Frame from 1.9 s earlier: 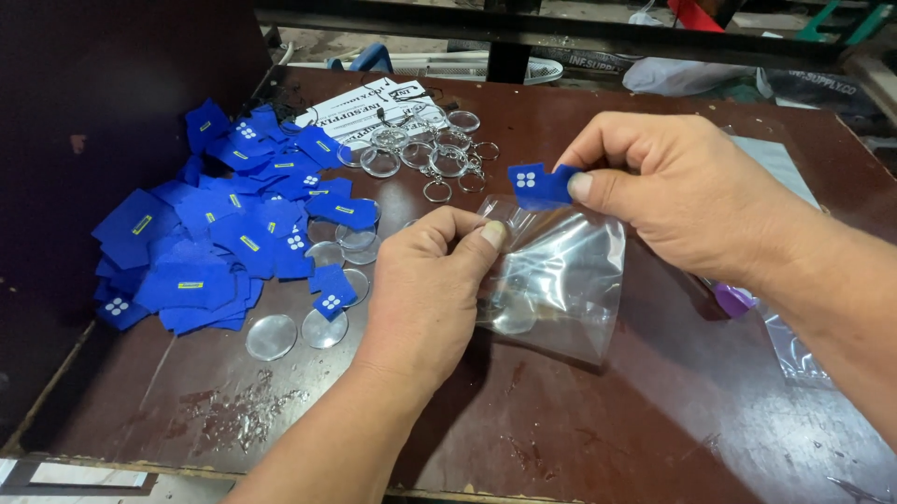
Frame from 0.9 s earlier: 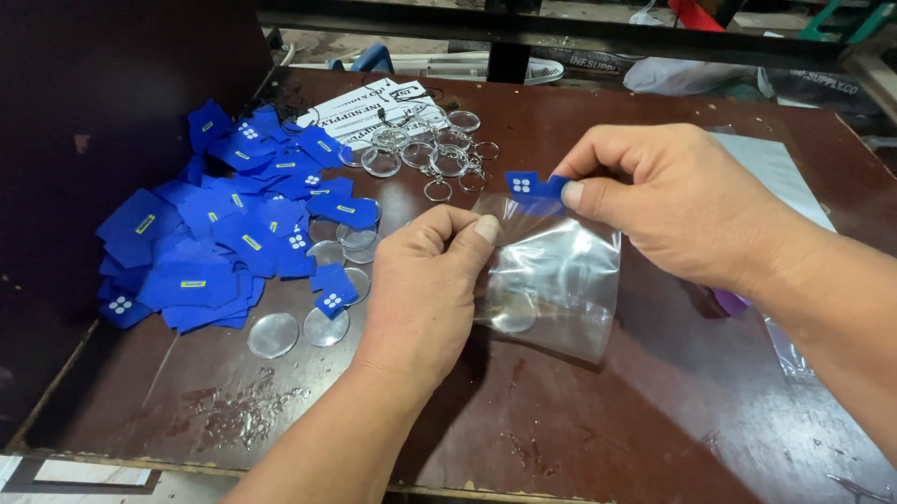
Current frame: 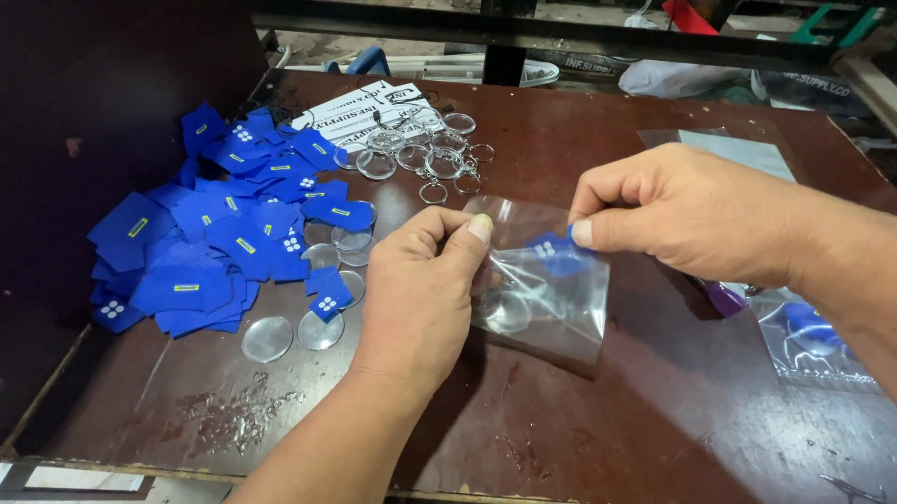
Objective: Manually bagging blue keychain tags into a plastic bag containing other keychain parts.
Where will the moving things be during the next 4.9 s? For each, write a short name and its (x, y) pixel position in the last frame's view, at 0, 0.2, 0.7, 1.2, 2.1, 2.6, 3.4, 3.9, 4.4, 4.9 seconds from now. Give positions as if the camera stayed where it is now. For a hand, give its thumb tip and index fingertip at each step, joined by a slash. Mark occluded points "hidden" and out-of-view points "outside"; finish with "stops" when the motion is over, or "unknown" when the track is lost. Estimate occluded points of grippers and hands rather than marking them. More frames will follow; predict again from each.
blue fabric tag with white dots: (561, 253) (569, 253) (577, 159) (539, 183) (548, 193) (565, 158) (522, 166) (557, 145) (550, 173) (539, 189)
clear plastic bag with keychain parts: (540, 281) (538, 281) (540, 272) (541, 275) (536, 269) (538, 260) (541, 264) (544, 260) (545, 268) (548, 271)
left hand: (483, 225)/(488, 247) (479, 225)/(490, 249) (482, 222)/(490, 242) (490, 226)/(492, 241) (486, 221)/(487, 233) (497, 238)/(502, 246) (508, 249)/(506, 253) (504, 243)/(506, 253) (510, 250)/(509, 260) (512, 256)/(514, 261)
right hand: (577, 235)/(590, 263) (585, 239)/(598, 262) (601, 139)/(595, 153) (569, 156)/(563, 186) (568, 189)/(563, 193) (594, 150)/(584, 158) (551, 163)/(541, 167) (588, 133)/(570, 128) (584, 144)/(549, 142) (568, 162)/(534, 159)

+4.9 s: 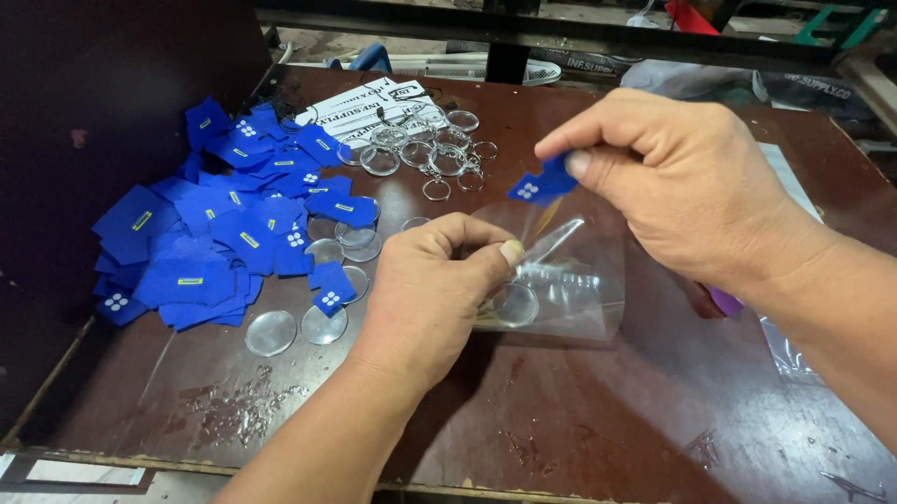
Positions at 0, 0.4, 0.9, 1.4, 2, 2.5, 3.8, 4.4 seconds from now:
blue fabric tag with white dots: (545, 183) (565, 200) (541, 246) (541, 246) (541, 246) (541, 246) (508, 201) (529, 216)
clear plastic bag with keychain parts: (551, 267) (548, 269) (544, 259) (545, 221) (578, 183) (551, 266) (536, 271) (532, 269)
left hand: (515, 252)/(517, 257) (507, 241)/(511, 250) (500, 237)/(509, 238) (487, 197)/(485, 193) (375, 178)/(441, 167) (507, 255)/(515, 253) (497, 262)/(514, 254) (494, 257)/(506, 260)
right hand: (572, 158)/(539, 155) (587, 174)/(552, 176) (589, 171)/(565, 168) (604, 155)/(594, 143) (641, 63)/(647, 54) (578, 141)/(558, 158) (526, 220)/(510, 210) (540, 221)/(540, 194)

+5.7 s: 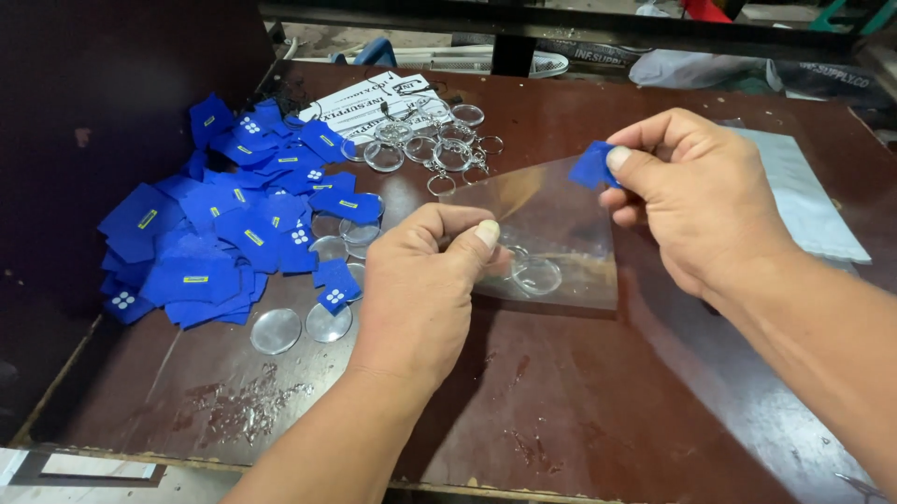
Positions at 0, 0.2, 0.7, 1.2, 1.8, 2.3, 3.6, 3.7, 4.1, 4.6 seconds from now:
blue fabric tag with white dots: (593, 165) (601, 161) (613, 128) (616, 115) (576, 154) (573, 164) (590, 151) (588, 154) (569, 174) (557, 175)
left hand: (487, 228)/(496, 227) (486, 224)/(494, 238) (492, 219)/(500, 229) (501, 227)/(505, 243) (508, 233)/(505, 241) (505, 231)/(505, 241) (509, 238)/(503, 245) (509, 238)/(503, 245) (506, 234)/(502, 243) (497, 222)/(502, 238)
right hand: (608, 154)/(611, 152) (616, 151)/(617, 143) (634, 115)/(636, 102) (639, 94)/(652, 88) (598, 137)/(605, 149) (600, 152)/(600, 173) (628, 127)/(631, 149) (623, 130)/(626, 152) (600, 164)/(601, 189) (593, 168)/(591, 196)

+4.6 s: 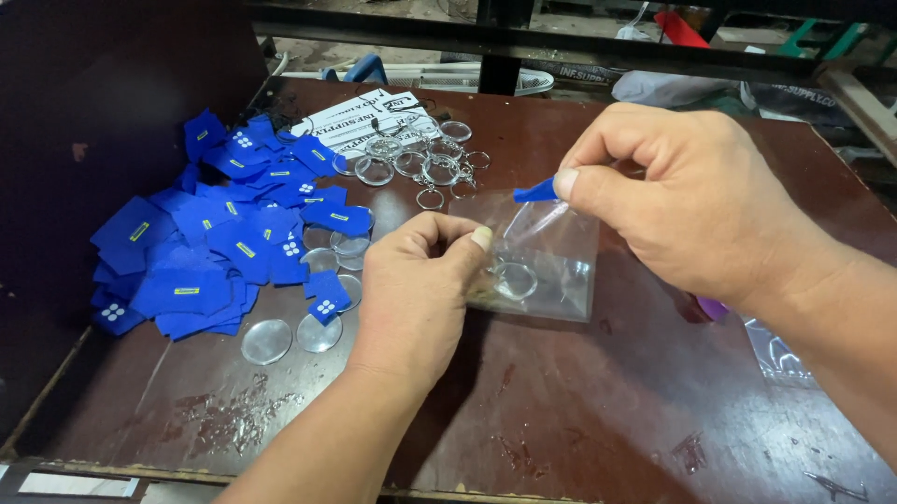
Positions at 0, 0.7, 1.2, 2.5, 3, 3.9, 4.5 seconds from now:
blue fabric tag with white dots: (538, 190) (563, 156) (552, 193) (542, 189) (557, 193) (566, 181) (567, 184)
clear plastic bag with keychain parts: (530, 256) (538, 238) (530, 262) stops
left hand: (484, 234)/(488, 250) (484, 208)/(495, 220) (486, 238)/(494, 248) (482, 237)/(493, 245) (482, 238)/(491, 249) (492, 250)/(490, 254) (487, 243)/(487, 249)
right hand: (573, 183)/(571, 210) (591, 138)/(590, 175) (578, 184)/(579, 219) (563, 175)/(563, 208) (571, 175)/(565, 202) (590, 144)/(588, 181) (596, 156)/(595, 196)

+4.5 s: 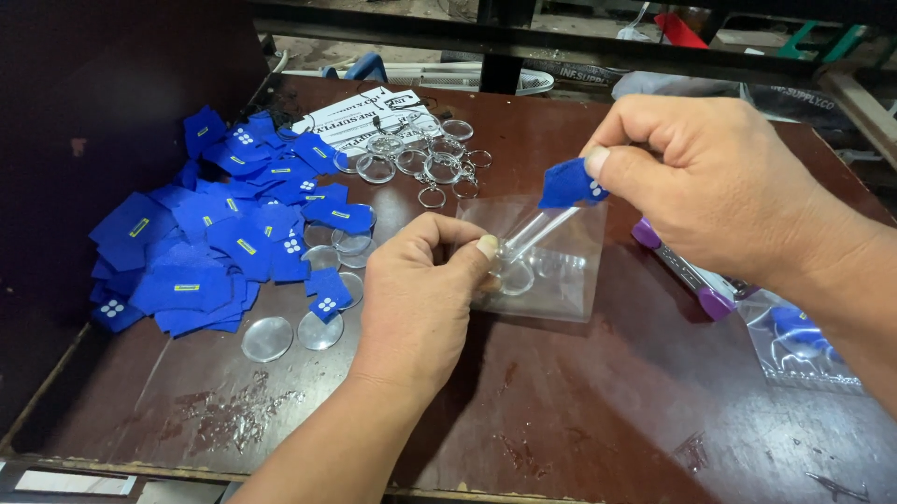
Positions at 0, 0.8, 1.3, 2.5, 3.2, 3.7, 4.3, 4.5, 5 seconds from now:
blue fabric tag with white dots: (570, 183) (562, 200) (550, 206) (568, 158) (544, 220) (580, 154) (596, 182) (595, 215) (603, 274)
clear plastic bag with keychain parts: (533, 258) (530, 256) (530, 258) (542, 237) (538, 257) (524, 301) (533, 353) (541, 338) (517, 222)
left hand: (489, 243)/(489, 248) (485, 239)/(488, 252) (483, 238)/(483, 249) (487, 216)/(492, 224) (493, 235)/(499, 242) (495, 215)/(470, 181) (510, 307)/(516, 285) (535, 457)/(520, 349) (478, 221)/(491, 252)
right hand: (599, 156)/(598, 195) (587, 170)/(585, 208) (582, 180)/(575, 214) (605, 146)/(597, 177) (582, 202)/(569, 222) (593, 132)/(561, 84) (619, 154)/(609, 158) (612, 193)/(613, 187) (625, 269)/(623, 254)

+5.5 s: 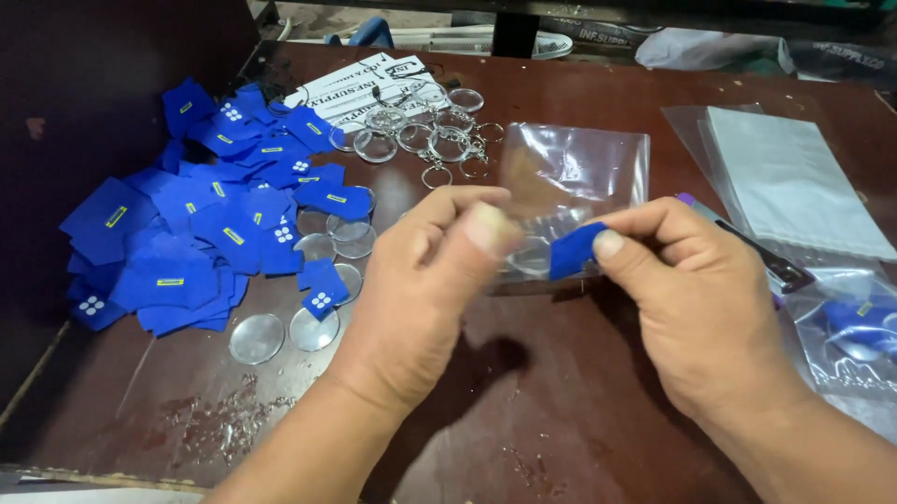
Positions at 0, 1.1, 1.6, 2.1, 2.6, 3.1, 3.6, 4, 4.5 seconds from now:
blue fabric tag with white dots: (575, 251) (643, 144) (562, 182) (563, 167) (582, 155) (572, 157) (572, 187) (564, 181) (572, 168)
clear plastic bag with keychain parts: (572, 199) (557, 245) (554, 245) (559, 250) stops
left hand: (496, 219)/(513, 204) (503, 240)/(503, 251) (505, 237)/(502, 250) (510, 244)/(505, 251) (509, 243)/(507, 254) (510, 246)/(508, 254) (507, 243)/(507, 253) (510, 246)/(511, 253) (503, 238)/(509, 254)
right hand: (597, 240)/(594, 231) (680, 140)/(691, 143) (589, 158)/(586, 163) (597, 150)/(597, 157) (616, 134)/(619, 148) (605, 135)/(605, 149) (603, 163)/(597, 181) (586, 156)/(582, 175) (602, 143)/(600, 158)

